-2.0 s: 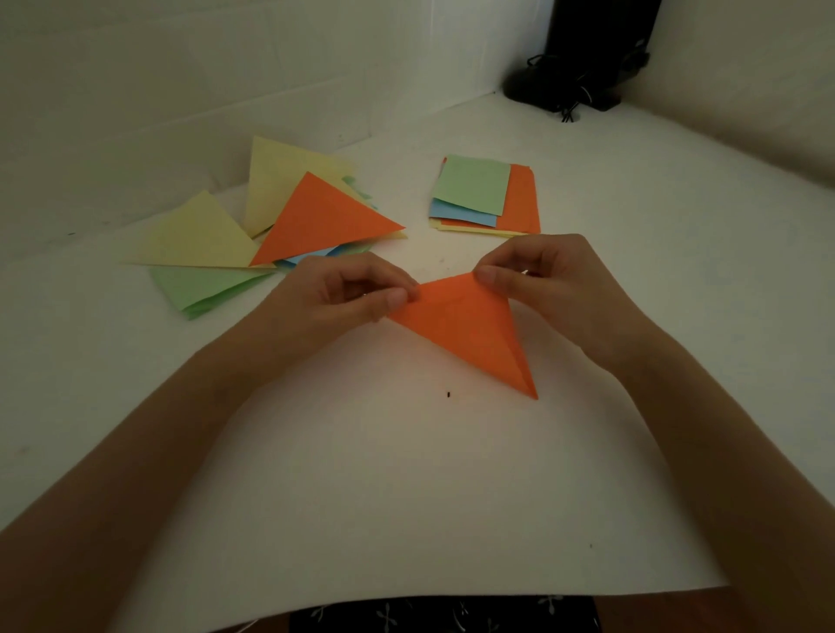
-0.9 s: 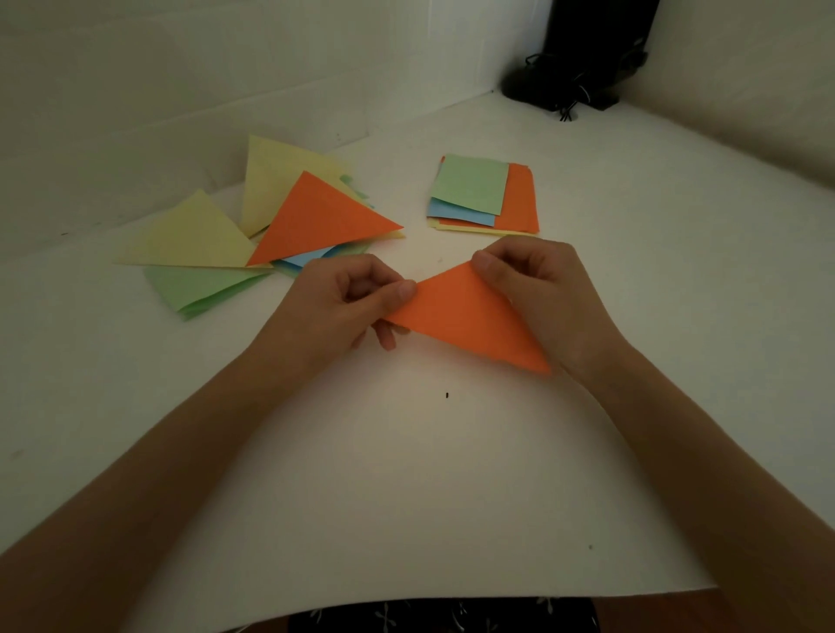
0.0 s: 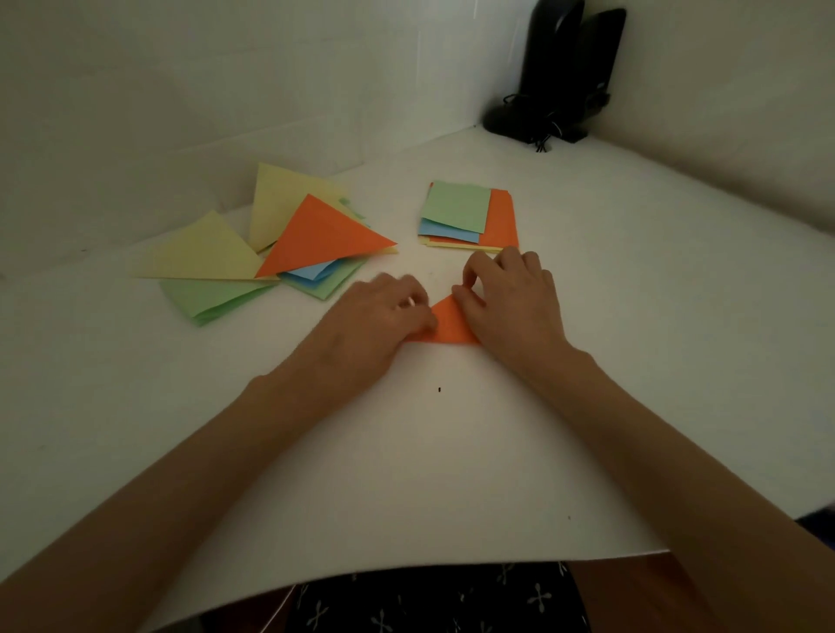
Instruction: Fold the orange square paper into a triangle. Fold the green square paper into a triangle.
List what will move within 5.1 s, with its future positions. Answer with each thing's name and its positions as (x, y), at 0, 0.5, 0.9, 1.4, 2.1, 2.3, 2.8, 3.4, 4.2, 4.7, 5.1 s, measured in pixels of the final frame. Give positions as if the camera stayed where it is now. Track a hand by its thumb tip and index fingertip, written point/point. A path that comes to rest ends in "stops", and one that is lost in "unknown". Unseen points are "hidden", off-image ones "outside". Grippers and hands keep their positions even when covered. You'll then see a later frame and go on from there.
orange paper: (451, 325) (467, 325) (441, 327) (467, 322) (341, 224) (338, 237) stops
green paper: (457, 205) (457, 205) (457, 205) (457, 205) (457, 205) (450, 202) (428, 226) (408, 248) (425, 313) (425, 297) (439, 258)
left hand: (407, 321)/(422, 322) (419, 367)/(429, 340) (424, 382)/(435, 320) (441, 323)/(423, 316) (300, 221)/(282, 218) (294, 239)/(275, 235) (397, 207)/(416, 245) (401, 262)/(406, 238) (444, 288)/(457, 264) (425, 272)/(433, 257) (409, 237)/(395, 217)
right hand: (458, 278)/(471, 272) (504, 314)/(537, 265) (450, 334)/(424, 301) (496, 315)/(513, 305) (478, 223)/(481, 207) (458, 221)/(465, 199) (460, 228)/(452, 225) (455, 272)/(455, 281) (451, 287)/(470, 300) (463, 274)/(465, 278) (486, 253)/(490, 266)

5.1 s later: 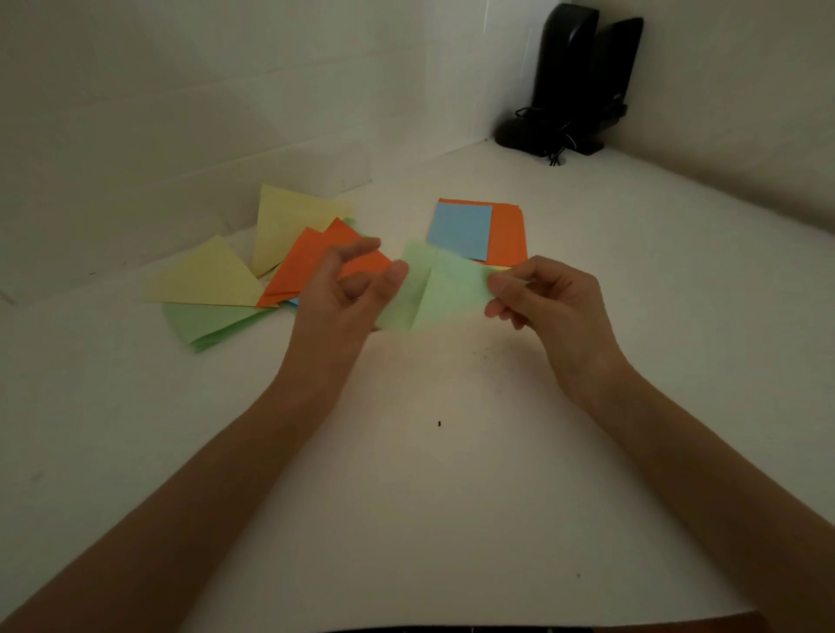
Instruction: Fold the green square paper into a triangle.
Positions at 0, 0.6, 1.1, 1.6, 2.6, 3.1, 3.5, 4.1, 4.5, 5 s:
green paper: (438, 285) (415, 259) (424, 242) (445, 330) (433, 375) (438, 377) (445, 371) (463, 363) (465, 358) (467, 352)
left hand: (406, 265)/(393, 242) (426, 283)/(436, 271) (422, 279)/(431, 273) (406, 290)/(411, 284) (435, 307)/(441, 312) (447, 308)/(446, 320) (433, 308)/(435, 311) (416, 319)/(420, 312) (423, 328)/(419, 314) (424, 318)/(423, 307)
right hand: (490, 278)/(493, 292) (465, 292)/(469, 301) (454, 302)/(462, 309) (467, 282)/(462, 292) (462, 317)/(446, 312) (448, 317)/(453, 327) (453, 316)/(460, 324) (457, 326)/(439, 319) (485, 332)/(436, 326) (456, 317)/(450, 327)

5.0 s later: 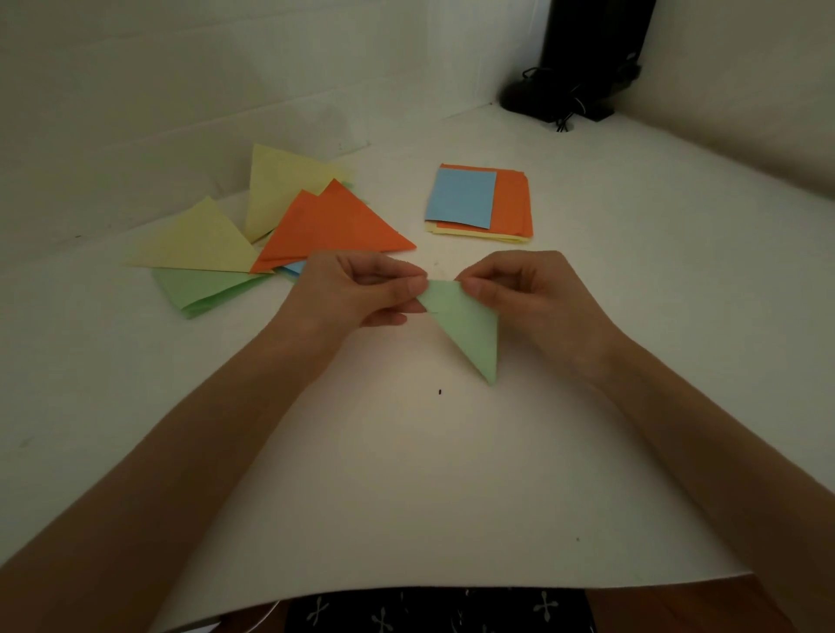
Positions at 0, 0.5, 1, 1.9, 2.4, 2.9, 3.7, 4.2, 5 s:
green paper: (470, 320) (448, 320) (463, 304) (441, 312) (447, 329) (450, 330) (472, 311) (448, 303) (453, 309)
left hand: (425, 284)/(425, 272) (412, 256)/(415, 265) (443, 278)/(446, 274) (411, 271)/(419, 262) (422, 285)/(420, 265) (413, 290)/(417, 279) (434, 299)/(432, 301) (407, 325)/(426, 316) (419, 372)/(422, 334)
right hand: (459, 284)/(453, 293) (456, 295)/(445, 280) (477, 265)/(473, 269) (470, 278)/(468, 267) (456, 272)/(460, 269) (469, 278)/(470, 281) (479, 270)/(467, 271) (492, 338)/(444, 326) (513, 288)/(465, 272)

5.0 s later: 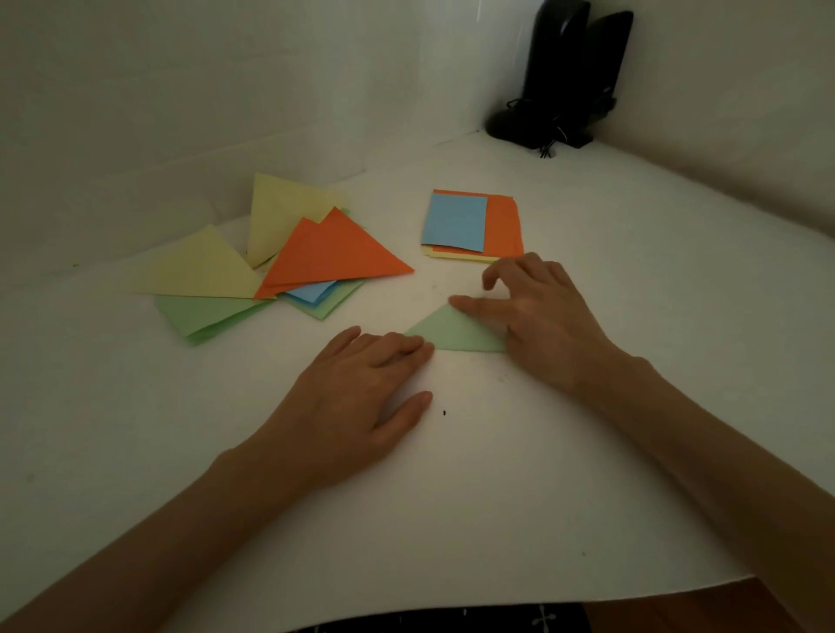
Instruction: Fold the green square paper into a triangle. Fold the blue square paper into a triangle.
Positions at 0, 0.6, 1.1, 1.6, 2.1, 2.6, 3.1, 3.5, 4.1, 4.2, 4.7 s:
green paper: (454, 332) (445, 314) (448, 308) (370, 235) (354, 266) stops
blue paper: (454, 222) (454, 222) (463, 216) (479, 248) (449, 312) (440, 290) (453, 330) (455, 336) stops
left hand: (423, 394)/(423, 355) (433, 344)/(427, 337) (435, 331)/(428, 316) (337, 242)/(341, 246) (452, 261)/(457, 279) (438, 297)/(432, 272) (472, 319)/(465, 283) (462, 310)/(467, 295) (457, 305)/(460, 287) (455, 303)/(459, 286) (451, 304)/(459, 294)
right hand: (509, 310)/(462, 294) (525, 265)/(500, 241) (476, 231)/(474, 242) (512, 253)/(505, 260) (490, 306)/(475, 288) (493, 296)/(497, 307) (487, 311)/(493, 321) (487, 314)/(489, 312) (488, 310)/(488, 309) (489, 311)/(490, 308) (486, 307)/(496, 317)

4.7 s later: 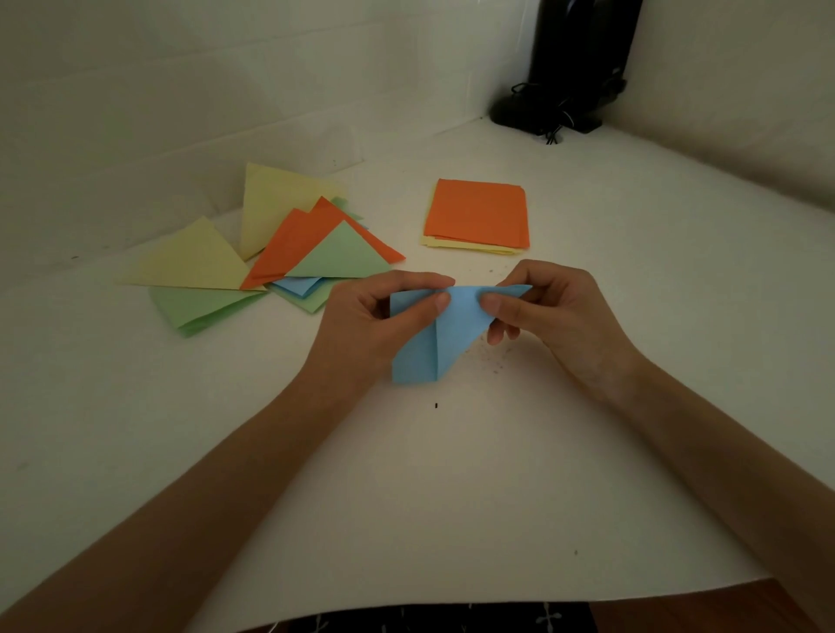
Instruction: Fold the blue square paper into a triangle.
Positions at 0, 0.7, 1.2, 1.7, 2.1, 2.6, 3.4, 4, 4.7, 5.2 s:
blue paper: (445, 328) (441, 321) (431, 310) (415, 230) (424, 239) (452, 317) (444, 350) (450, 358) (453, 349) (492, 341)
left hand: (443, 294)/(449, 283) (442, 290)/(445, 278) (434, 277)/(417, 237) (457, 284)/(469, 292) (395, 252)/(398, 259) (431, 287)/(431, 287) (436, 292)/(442, 297) (442, 297)/(446, 301) (438, 286)/(442, 297) (450, 315)/(447, 317)
right hand: (479, 297)/(489, 307) (496, 278)/(485, 303) (489, 304)/(501, 325) (462, 296)/(469, 318) (469, 305)/(474, 327) (453, 312)/(466, 304) (472, 302)/(458, 302) (489, 306)/(455, 308) (471, 305)/(472, 315) (461, 315)/(474, 309)

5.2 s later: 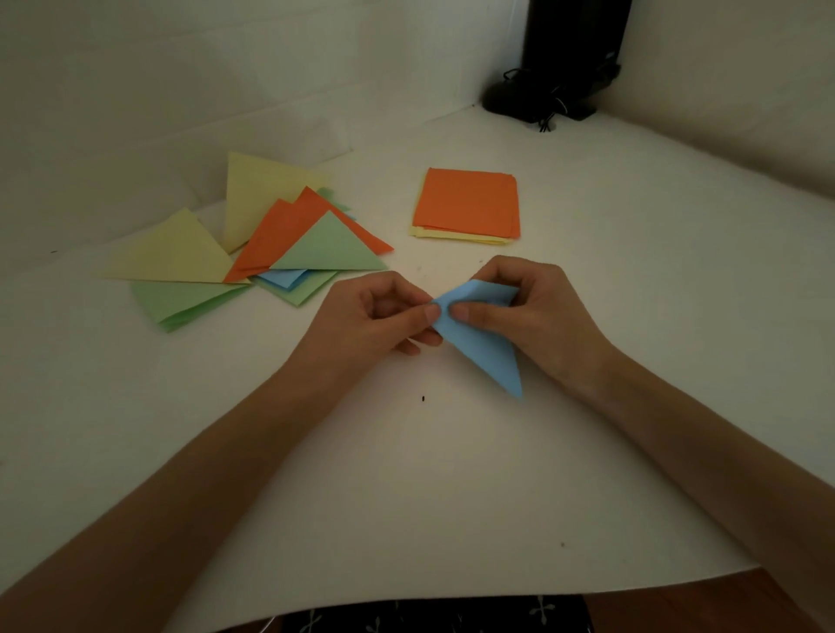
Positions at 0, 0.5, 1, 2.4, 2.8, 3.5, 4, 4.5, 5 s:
blue paper: (480, 333) (465, 320) (479, 341) (470, 297) (429, 270) (449, 273) (461, 319) (472, 305) (479, 330)
left hand: (437, 307)/(434, 309) (401, 283)/(423, 288) (434, 307)/(435, 301) (455, 322)/(448, 288) (391, 260)/(405, 263) (415, 280)/(419, 268) (419, 295)/(437, 276) (401, 304)/(437, 291) (440, 314)/(441, 313)
right hand: (448, 306)/(462, 300) (480, 316)/(441, 282) (452, 306)/(453, 318) (485, 272)/(475, 264) (456, 321)/(448, 250) (503, 220)/(461, 263) (481, 281)/(474, 273) (504, 285)/(471, 283) (459, 289)/(461, 288)

